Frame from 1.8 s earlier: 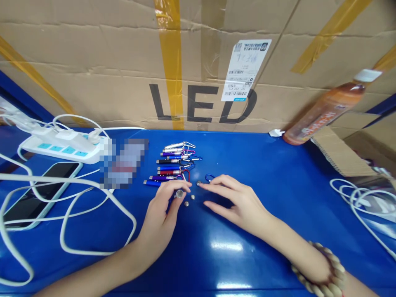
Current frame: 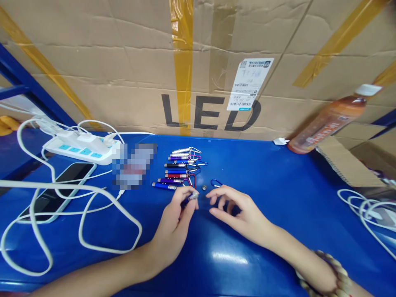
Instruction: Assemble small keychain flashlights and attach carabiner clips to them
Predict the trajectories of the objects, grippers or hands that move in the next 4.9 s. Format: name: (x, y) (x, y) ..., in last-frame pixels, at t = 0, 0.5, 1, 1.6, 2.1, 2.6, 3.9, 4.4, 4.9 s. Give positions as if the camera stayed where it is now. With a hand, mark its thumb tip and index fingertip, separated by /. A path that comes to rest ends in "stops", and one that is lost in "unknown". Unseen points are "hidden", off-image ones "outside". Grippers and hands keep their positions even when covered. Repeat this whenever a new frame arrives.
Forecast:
blue keychain flashlight: (190, 198) (192, 203) (209, 227) (203, 204) (198, 207) (196, 209) (198, 207) (199, 209) (202, 210)
silver flashlight end cap: (204, 187) (204, 187) (204, 187) (204, 187) (204, 187) hidden (219, 188) (215, 199) (215, 208)
silver button battery: hidden hidden hidden (211, 203) (205, 208) hidden hidden hidden hidden
left hand: (193, 198)/(198, 196) (196, 204)/(202, 203) (209, 230)/(216, 228) (210, 207)/(213, 212) (202, 205)/(207, 208) (202, 208)/(207, 210) (206, 206)/(214, 205) (208, 208)/(215, 208) (209, 211)/(216, 211)
right hand: (210, 211)/(205, 200) (201, 214)/(197, 212) (207, 207)/(207, 209) (212, 203)/(208, 201) (208, 211)/(208, 212) (210, 198)/(198, 189) (216, 192)/(216, 184) (216, 198)/(212, 197) (214, 210)/(216, 208)

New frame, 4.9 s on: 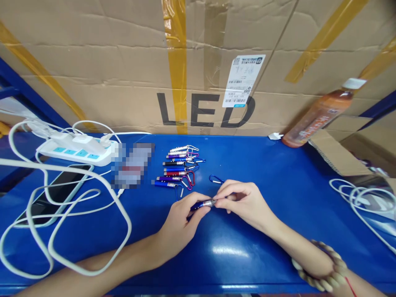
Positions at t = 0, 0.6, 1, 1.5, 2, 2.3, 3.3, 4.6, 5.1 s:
blue keychain flashlight: (201, 205) (200, 206) (204, 214) (203, 213) (202, 208) (204, 215) (201, 204) (199, 206) (203, 210)
silver flashlight end cap: (213, 202) (212, 203) (215, 214) (213, 211) (213, 206) (216, 215) (212, 202) (210, 203) (212, 211)
left hand: (208, 205)/(215, 205) (207, 205)/(217, 201) (209, 214)/(212, 219) (207, 210)/(210, 217) (208, 207)/(218, 207) (209, 214)/(213, 220) (206, 204)/(215, 204) (204, 205)/(213, 204) (206, 209)/(218, 213)
right hand: (213, 203)/(214, 201) (211, 207)/(213, 208) (217, 212)/(217, 221) (211, 221)/(221, 217) (218, 207)/(215, 211) (216, 215)/(219, 222) (213, 206)/(211, 202) (206, 210)/(215, 205) (212, 212)/(214, 218)

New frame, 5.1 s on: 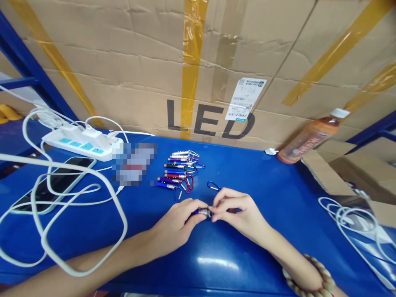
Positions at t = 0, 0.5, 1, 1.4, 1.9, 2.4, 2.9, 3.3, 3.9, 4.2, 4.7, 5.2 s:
blue keychain flashlight: (201, 212) (201, 212) (202, 208) (205, 212) (205, 217) (198, 207) (201, 215) (204, 211) (199, 206) (197, 204) (203, 211) (197, 203)
silver flashlight end cap: (210, 213) (209, 212) (208, 208) (212, 213) (212, 219) (210, 206) (209, 216) (209, 211) (207, 205) (206, 204) (210, 212) (202, 203)
left hand: (204, 212)/(214, 216) (199, 210)/(203, 219) (199, 204)/(204, 212) (203, 210)/(207, 217) (202, 213)/(212, 219) (204, 207)/(211, 213) (205, 215)/(202, 224) (201, 208)/(204, 218) (200, 203)/(209, 204) (198, 204)/(207, 203) (203, 209)/(214, 214) (196, 202)/(207, 206)
right hand: (210, 214)/(211, 220) (206, 212)/(212, 219) (204, 210)/(214, 214) (208, 222)/(218, 215) (204, 223)/(218, 219) (216, 209)/(210, 212) (215, 217)/(213, 224) (204, 215)/(218, 219) (203, 206)/(212, 212) (208, 208)/(205, 203) (213, 211)/(211, 220) (206, 204)/(203, 207)

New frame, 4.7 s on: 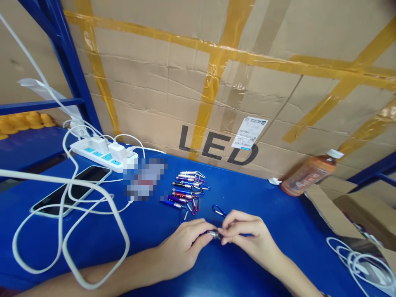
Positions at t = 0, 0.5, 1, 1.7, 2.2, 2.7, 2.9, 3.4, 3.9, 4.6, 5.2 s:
blue keychain flashlight: (211, 234) (206, 225) (206, 226) (206, 232) (204, 224) (205, 222) (205, 222) (194, 211) (190, 208) (193, 216) (191, 213)
blue carabiner clip: (218, 211) (218, 211) (218, 211) (218, 211) (218, 211) (218, 211) (218, 211) (220, 212) (206, 224) (201, 233) (202, 231)
silver flashlight end cap: (218, 236) (211, 225) (210, 226) (212, 233) (208, 225) (209, 223) (210, 222) (201, 209) (193, 205) (196, 214) (193, 209)
left hand: (211, 232)/(221, 239) (205, 224)/(214, 230) (204, 225)/(215, 232) (204, 228)/(212, 235) (202, 220)/(211, 222) (205, 220)/(210, 219) (205, 220)/(210, 218) (200, 210)/(202, 214) (202, 213)/(195, 215) (201, 216)/(194, 226) (201, 213)/(193, 221)
right hand: (221, 235)/(219, 245) (216, 227)/(213, 230) (217, 227)/(210, 229) (210, 229)/(212, 242) (205, 226)/(217, 236) (206, 225)/(214, 231) (207, 225)/(213, 229) (218, 213)/(217, 206) (212, 223)/(209, 222) (204, 230)/(198, 220) (204, 231)/(198, 222)

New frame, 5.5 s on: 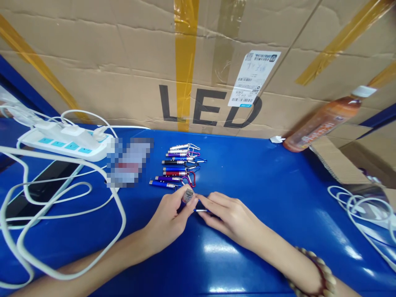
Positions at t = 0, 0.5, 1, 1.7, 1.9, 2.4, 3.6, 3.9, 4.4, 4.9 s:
blue keychain flashlight: (186, 199) (188, 200) (197, 201) (192, 197) (192, 200) (187, 205) (172, 194) (175, 193) (173, 182) (187, 185)
blue carabiner clip: (202, 207) (204, 207) (213, 188) (206, 191) (207, 197) (205, 206) (186, 194) (190, 200) (185, 187) hidden
silver flashlight end cap: (189, 195) (190, 197) (205, 198) (202, 194) (203, 199) (197, 204) hidden hidden hidden hidden
left hand: (196, 196)/(188, 208) (200, 200)/(190, 211) (199, 203)/(204, 198) (197, 199)/(200, 196) (195, 200)/(199, 199) (190, 205)/(193, 203) (169, 181)/(163, 179) (178, 195)/(168, 202) (174, 182)/(170, 189) (169, 178)/(175, 181)
right hand: (201, 214)/(194, 201) (203, 208)/(200, 211) (220, 192)/(206, 180) (210, 196)/(200, 184) (212, 198)/(201, 190) (211, 205)/(202, 203) (178, 196)/(180, 172) (182, 153)/(176, 143) (172, 155)/(166, 147) (165, 185)/(168, 184)

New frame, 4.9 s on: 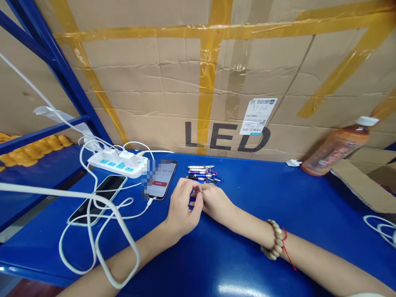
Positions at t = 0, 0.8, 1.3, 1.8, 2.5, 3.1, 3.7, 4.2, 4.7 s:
blue keychain flashlight: (209, 199) (235, 203) (232, 201) (233, 204) (230, 205) (234, 187) (246, 171) (248, 173) (248, 173)
blue keychain flashlight: (188, 190) (188, 190) (188, 190) (188, 190) (188, 190) (188, 190) (188, 190) (201, 199) (217, 209)
left hand: (198, 192)/(202, 195) (214, 200)/(221, 193) (212, 199)/(219, 194) (209, 198)/(218, 197) (210, 198)/(218, 197) (206, 201)/(213, 196) (205, 203)/(214, 203) (198, 195)/(203, 195) (210, 197)/(210, 204)
right hand: (191, 200)/(192, 200) (222, 209)/(217, 206) (223, 208)/(218, 207) (222, 212)/(219, 212) (222, 212)/(216, 208) (237, 190)/(229, 183) (243, 171)/(240, 168) (191, 196)/(194, 193) (221, 210)/(220, 206)

